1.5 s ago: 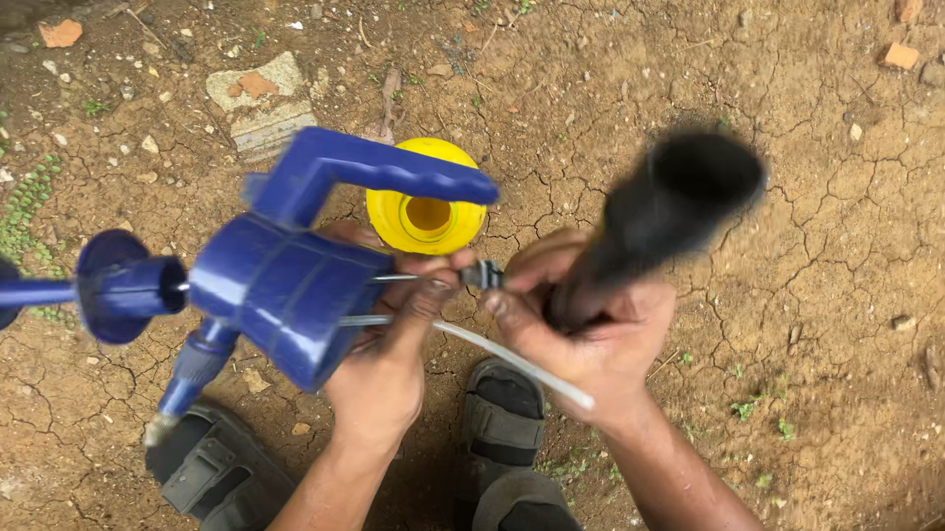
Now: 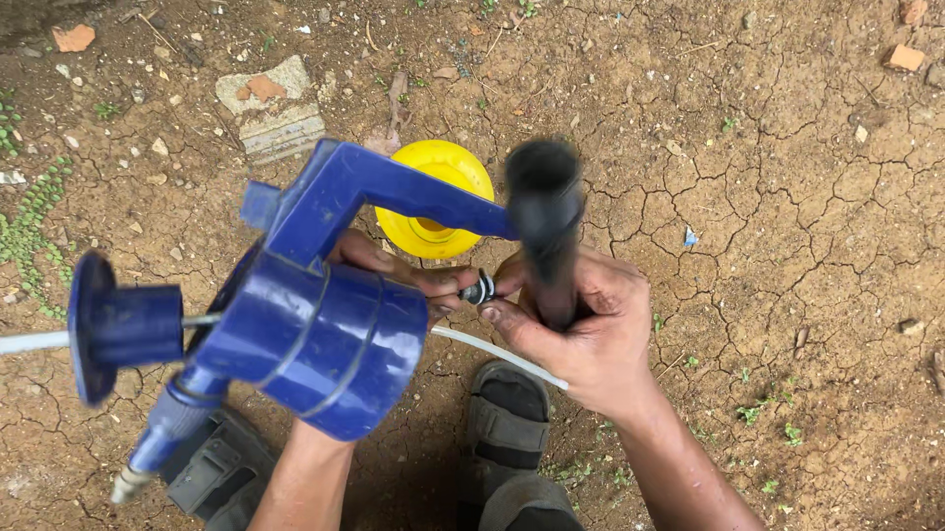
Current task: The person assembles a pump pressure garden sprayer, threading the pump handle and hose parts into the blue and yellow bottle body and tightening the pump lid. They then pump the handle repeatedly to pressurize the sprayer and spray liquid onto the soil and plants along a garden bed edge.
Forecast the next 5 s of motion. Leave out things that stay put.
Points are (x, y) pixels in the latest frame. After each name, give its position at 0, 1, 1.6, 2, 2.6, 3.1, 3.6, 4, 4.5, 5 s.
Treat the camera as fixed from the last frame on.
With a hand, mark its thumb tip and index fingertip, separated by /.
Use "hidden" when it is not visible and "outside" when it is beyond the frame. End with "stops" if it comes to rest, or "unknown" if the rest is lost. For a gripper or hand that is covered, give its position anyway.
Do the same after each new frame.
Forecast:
blue sprayer head with plunger rod: (303, 324) (286, 304) (254, 297) (261, 297) (279, 275) (276, 281) (297, 261) (296, 250) (274, 258) (324, 241)
black threaded pump tube: (546, 236) (657, 227) (570, 246) (576, 252) (587, 224) (603, 226) (570, 220) (468, 315) (479, 283) (488, 267)
left hand: (404, 287)/(386, 264) (444, 285)/(411, 258) (422, 285)/(347, 244) (415, 288)/(340, 242) (444, 332)/(380, 248) (448, 353)/(384, 247) (439, 336)/(370, 241) (397, 348)/(384, 238) (429, 338)/(368, 231) (437, 343)/(414, 257)
right hand: (495, 313)/(510, 294) (519, 295)/(549, 245) (496, 297)/(515, 274) (480, 295)/(494, 264) (486, 328)/(505, 296) (503, 330)/(510, 310) (478, 335)/(487, 321) (504, 292)/(499, 279) (455, 343)/(528, 352) (488, 334)/(516, 330)

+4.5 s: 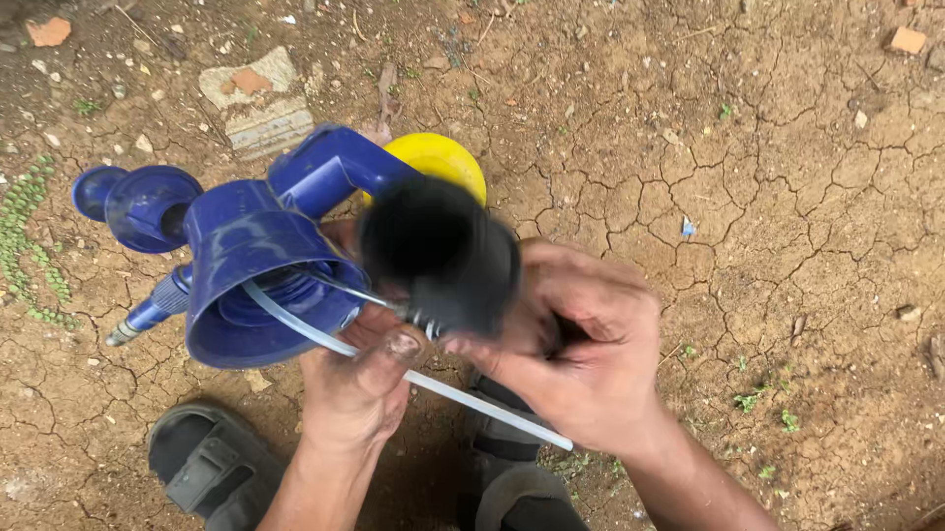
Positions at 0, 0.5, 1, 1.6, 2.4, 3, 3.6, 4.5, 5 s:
blue sprayer head with plunger rod: (263, 258) (314, 239) (304, 244) (270, 277) (272, 279) (311, 374) (292, 363) (223, 285) (234, 277)
black threaded pump tube: (472, 280) (481, 262) (546, 189) (531, 263) (577, 229) (563, 220) (569, 222) (548, 234) (503, 330)
left hand: (423, 337)/(359, 228) (432, 341)/(408, 253) (450, 343)/(422, 263) (434, 299)/(382, 237) (438, 304)/(397, 242) (438, 303)/(450, 301) (397, 287)/(414, 289) (404, 311)/(353, 251) (403, 314)/(349, 263)
right hand: (449, 341)/(524, 349) (483, 331)/(512, 327) (496, 307)/(490, 284) (483, 312)/(503, 275) (485, 316)/(503, 268) (485, 330)/(494, 282) (481, 331)/(484, 284) (460, 319)/(472, 283) (465, 335)/(487, 294)

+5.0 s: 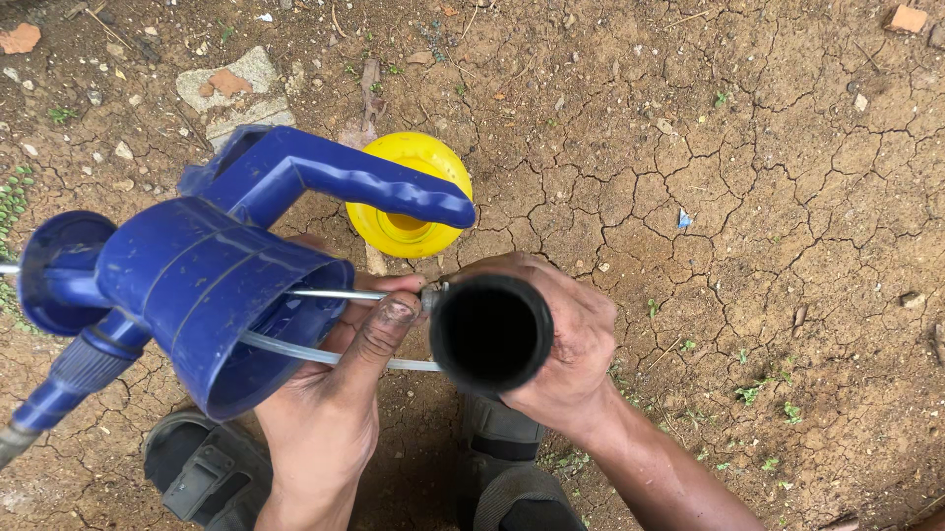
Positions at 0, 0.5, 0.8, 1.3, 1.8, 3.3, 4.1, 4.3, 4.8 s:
blue sprayer head with plunger rod: (214, 288) (241, 252) (263, 226) (306, 240) (226, 269) (132, 287) (171, 293) (176, 298) (197, 311)
black threaded pump tube: (493, 333) (440, 380) (460, 298) (512, 243) (515, 226) (493, 258) (485, 272) (486, 277) (492, 279)
left hand: (391, 319)/(334, 269) (389, 304)/(379, 277) (374, 319)/(347, 260) (415, 352)/(414, 308) (397, 309)/(365, 255) (330, 277)/(279, 237) (357, 284)/(333, 255) (368, 286)/(301, 234) (401, 312)/(315, 243)
right hand: (455, 339)/(476, 297) (452, 310)/(468, 283) (476, 326)/(470, 286) (487, 356)/(472, 338) (458, 339)/(457, 270) (523, 278)/(529, 235) (527, 299)/(508, 248) (530, 306)/(508, 254) (541, 301)/(517, 251)

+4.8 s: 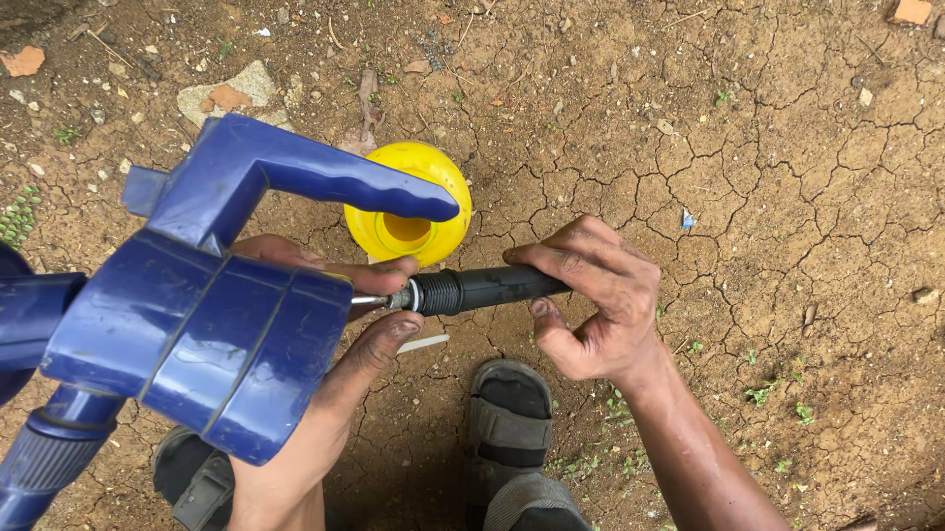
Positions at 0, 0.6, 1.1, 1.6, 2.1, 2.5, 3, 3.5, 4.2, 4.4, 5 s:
blue sprayer head with plunger rod: (199, 327) (180, 347) (208, 341) (229, 288) (262, 285) (357, 265) (362, 263) (451, 319) (428, 281) (406, 274) (320, 233)
black threaded pump tube: (495, 286) (491, 298) (499, 306) (497, 304) (477, 307) (488, 304) (483, 308) (498, 302) (519, 293) (509, 300) (436, 294)
left hand: (403, 322)/(315, 256) (397, 333)/(299, 269) (381, 340)/(313, 271) (273, 459)/(286, 228) (276, 361)/(317, 258) (399, 326)/(140, 235) (425, 342)/(212, 266) (494, 384)/(339, 291) (451, 363)/(292, 268) (421, 340)/(274, 253) (253, 265)/(253, 224)
right hand: (545, 307)/(518, 257) (520, 306)/(514, 253) (528, 324)/(518, 264) (520, 328)/(516, 265) (502, 332)/(511, 285) (494, 328)/(497, 286) (482, 331)/(491, 290) (494, 320)/(499, 276) (488, 314)/(501, 271) (486, 317)/(496, 277) (527, 367)/(479, 284)

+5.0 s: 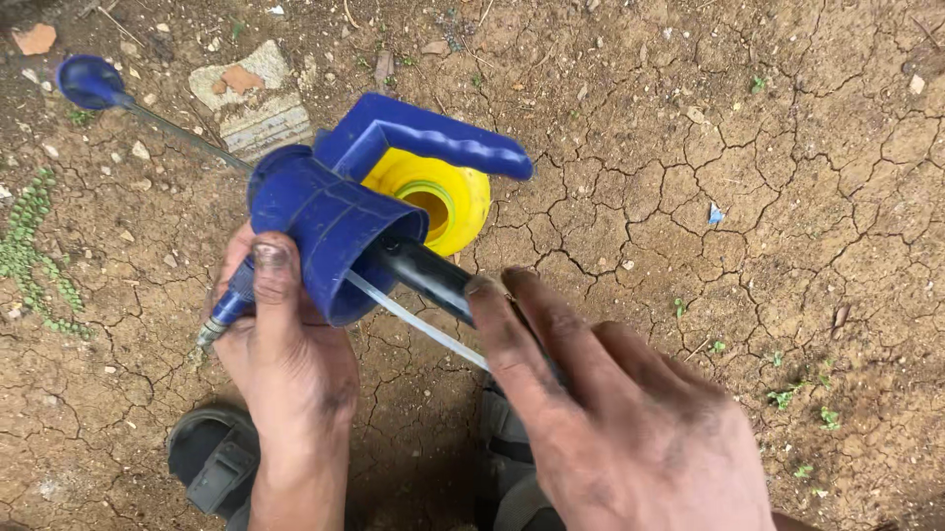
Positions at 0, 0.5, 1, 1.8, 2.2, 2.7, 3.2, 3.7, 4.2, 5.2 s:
blue sprayer head with plunger rod: (332, 221) (319, 221) (270, 227) (310, 291) (316, 308) (325, 333) (333, 343) (334, 317) (306, 306) (400, 328)
black threaded pump tube: (450, 288) (413, 291) (394, 312) (449, 347) (455, 356) (458, 365) (458, 373) (459, 366) (460, 378) (502, 392)
left hand: (263, 253)/(265, 211) (237, 232)/(230, 205) (258, 312)/(203, 214) (323, 341)/(232, 227) (354, 389)/(123, 267) (369, 397)/(251, 290) (372, 384)/(292, 278) (379, 361)/(288, 235) (343, 344)/(215, 217) (439, 371)/(371, 206)
right hand: (544, 366)/(496, 278) (510, 408)/(446, 314) (506, 398)/(434, 315) (491, 382)/(459, 355) (480, 384)/(463, 361) (470, 389)/(459, 365) (478, 397)/(463, 369) (476, 389)/(468, 353) (484, 427)/(449, 344) (481, 410)/(476, 365)

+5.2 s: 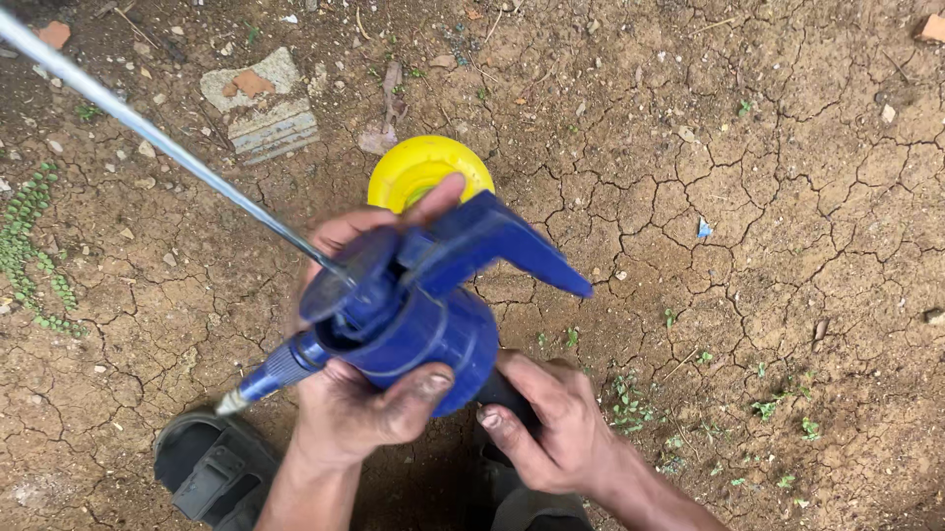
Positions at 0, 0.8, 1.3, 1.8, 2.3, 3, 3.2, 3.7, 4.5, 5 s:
blue sprayer head with plunger rod: (411, 324) (466, 299) (469, 302) (492, 268) (457, 71) (360, 136) (271, 143) (340, 244) (341, 221) (239, 140)
black threaded pump tube: (499, 395) (515, 389) (535, 373) (547, 343) (497, 319) (411, 278) (329, 305) (340, 366) (366, 369) (370, 368)
left hand: (449, 365)/(383, 207) (479, 349)/(411, 218) (402, 392)/(385, 247) (463, 329)/(463, 219) (428, 241)/outside (384, 194)/(337, 44) (284, 173)/(254, 81) (356, 308)/(334, 174) (392, 253)/(339, 118) (230, 93)/(233, 73)
right hand: (478, 412)/(474, 369) (487, 385)/(492, 320) (504, 370)/(516, 325) (518, 348)/(529, 299) (420, 219)/(420, 178) (394, 280)/(408, 215) (431, 324)/(416, 268) (466, 262)/(420, 172) (436, 196)/(413, 131) (625, 139)/outside

